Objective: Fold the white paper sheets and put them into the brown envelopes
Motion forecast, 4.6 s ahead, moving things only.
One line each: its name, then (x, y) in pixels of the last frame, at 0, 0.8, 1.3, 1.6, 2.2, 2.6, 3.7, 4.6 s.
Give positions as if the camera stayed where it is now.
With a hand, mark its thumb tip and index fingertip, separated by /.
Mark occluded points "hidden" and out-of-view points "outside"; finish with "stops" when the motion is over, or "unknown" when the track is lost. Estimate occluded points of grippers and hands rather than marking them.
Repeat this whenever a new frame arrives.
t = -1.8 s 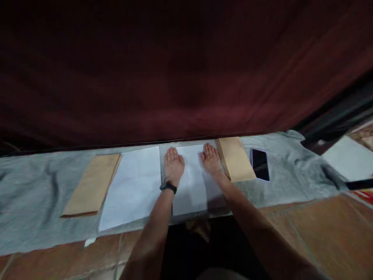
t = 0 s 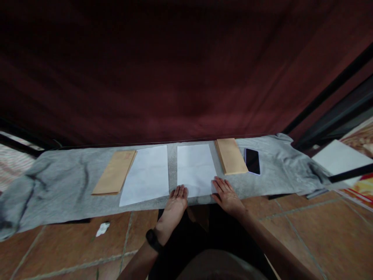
white paper sheet: (196, 169) (195, 171) (196, 175) (197, 171) (199, 160) (198, 157) (197, 171) (196, 171)
left hand: (182, 200)/(188, 191) (179, 203)/(185, 197) (179, 199)/(183, 197) (180, 188)/(180, 190) (176, 168)/(175, 168) (182, 169)/(181, 169) (181, 183)/(179, 174) (190, 190)/(184, 180)
right hand: (214, 195)/(212, 182) (219, 193)/(212, 190) (219, 194)/(214, 192) (217, 180)/(216, 182) (226, 157)/(224, 157) unknown

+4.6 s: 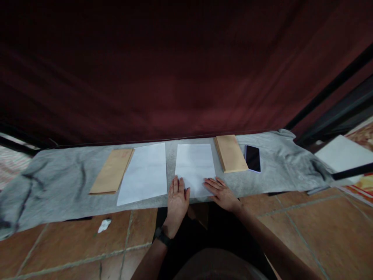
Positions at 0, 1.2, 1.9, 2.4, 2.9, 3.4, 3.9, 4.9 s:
left hand: (188, 189)/(183, 178) (180, 191)/(181, 192) (177, 173)/(176, 174) (177, 168)/(175, 170) (176, 163)/(174, 165) (176, 161)/(173, 163) (175, 161)/(173, 161) (190, 167)/(186, 158)
right hand: (211, 196)/(203, 185) (218, 183)/(215, 181) (212, 168)/(214, 161) (209, 162)/(211, 156) (207, 157)/(209, 152) (206, 156)/(207, 150) (191, 163)/(192, 155) (201, 160)/(201, 152)

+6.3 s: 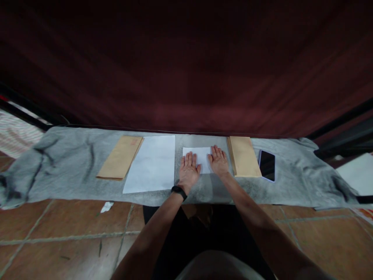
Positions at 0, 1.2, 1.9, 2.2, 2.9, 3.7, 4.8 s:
left hand: (199, 165)/(195, 155) (198, 157)/(194, 148) (197, 162)/(191, 152) (194, 162)/(192, 152) (207, 176)/(206, 164) (200, 181)/(199, 169) (204, 175)/(201, 163)
right hand: (209, 155)/(212, 147) (211, 155)/(214, 147) (209, 156)/(212, 148) (200, 165)/(200, 157) (214, 169)/(216, 159) (205, 178)/(206, 167) (214, 176)/(215, 166)

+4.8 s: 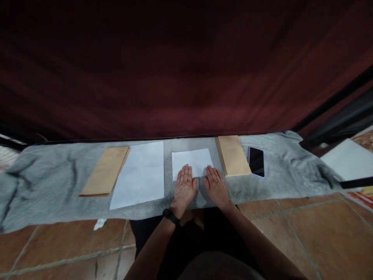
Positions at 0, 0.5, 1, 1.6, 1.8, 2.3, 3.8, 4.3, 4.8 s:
left hand: (194, 180)/(191, 168) (191, 167)/(190, 157) (190, 164)/(189, 155) (188, 164)/(184, 154) (190, 165)/(188, 155) (194, 168)/(194, 157) (189, 163)/(189, 154) (186, 165)/(181, 155) (193, 178)/(191, 167)
right hand: (204, 179)/(205, 169) (200, 175)/(200, 165) (193, 162)/(192, 155) (200, 161)/(202, 152) (200, 162)/(202, 152) (199, 160)/(202, 152) (193, 162)/(192, 154) (200, 162)/(202, 153) (203, 164)/(205, 155)

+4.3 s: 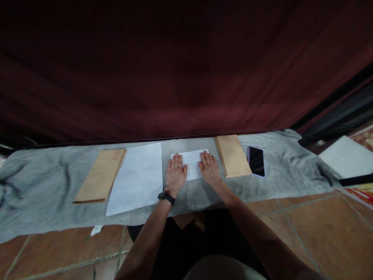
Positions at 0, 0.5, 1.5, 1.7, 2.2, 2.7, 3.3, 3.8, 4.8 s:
left hand: (185, 166)/(180, 156) (193, 180)/(191, 168) (191, 185)/(187, 172) (190, 187)/(186, 173) (190, 188)/(190, 175) (190, 188)/(188, 174) (198, 189)/(193, 175) (195, 191)/(189, 177) (195, 191)/(193, 177)
right hand: (200, 163)/(202, 154) (203, 165)/(204, 155) (202, 175)/(201, 165) (204, 176)/(204, 165) (207, 176)/(207, 165) (198, 180)/(197, 169) (203, 181)/(205, 169) (204, 181)/(205, 169) (203, 177)/(200, 166)

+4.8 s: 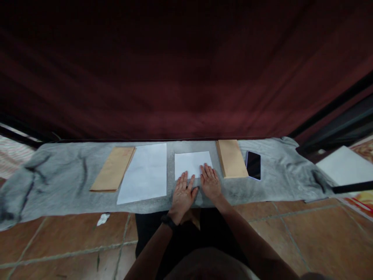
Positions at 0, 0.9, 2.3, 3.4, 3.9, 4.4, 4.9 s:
left hand: (195, 188)/(194, 176) (194, 184)/(192, 175) (199, 172)/(200, 162) (190, 163)/(186, 154) (192, 171)/(192, 162) (188, 172)/(186, 161) (187, 177)/(186, 167)
right hand: (203, 176)/(201, 167) (206, 175)/(205, 166) (204, 177)/(203, 167) (203, 177)/(203, 167) (195, 168)/(193, 161) (201, 166)/(201, 158) (205, 169)/(206, 160)

